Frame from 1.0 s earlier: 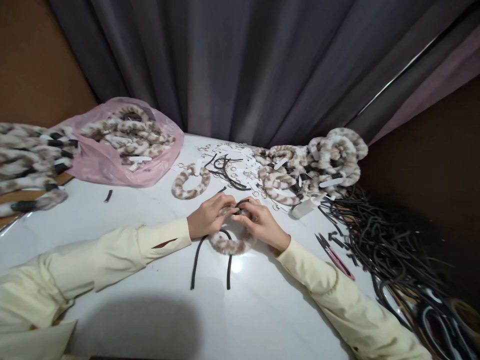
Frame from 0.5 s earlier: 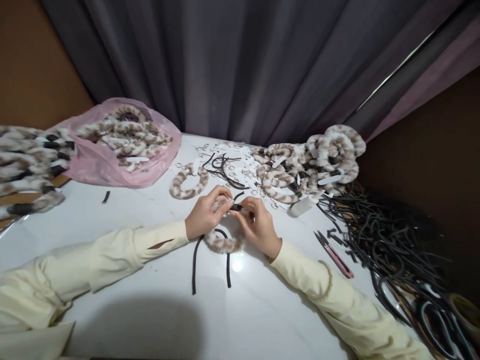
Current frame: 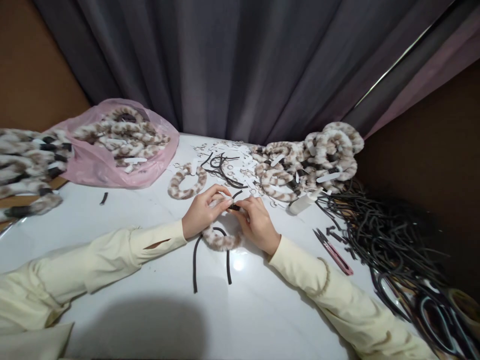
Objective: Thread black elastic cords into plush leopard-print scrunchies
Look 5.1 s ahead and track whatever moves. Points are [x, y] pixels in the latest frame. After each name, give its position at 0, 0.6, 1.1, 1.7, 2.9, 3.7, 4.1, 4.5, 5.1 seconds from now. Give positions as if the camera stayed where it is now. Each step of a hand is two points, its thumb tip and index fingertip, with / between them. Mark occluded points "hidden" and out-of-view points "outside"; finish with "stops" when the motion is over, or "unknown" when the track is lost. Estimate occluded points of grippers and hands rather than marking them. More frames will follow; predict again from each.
plush leopard-print scrunchie: [223, 234] [223, 233] [223, 230] [222, 227] [223, 223] stops
left hand: [232, 202]/[229, 196] [228, 203]/[235, 201] [231, 205]/[232, 207] [237, 204]/[230, 213] [233, 209]/[225, 215] [231, 202]/[223, 207] [230, 205]/[224, 210] [230, 206]/[222, 211] [229, 205]/[217, 209]
right hand: [235, 211]/[233, 207] [234, 212]/[237, 200] [244, 209]/[242, 192] [244, 209]/[233, 205] [240, 209]/[233, 210] [237, 205]/[240, 203] [244, 207]/[239, 204] [243, 208]/[239, 204] [244, 210]/[234, 205]

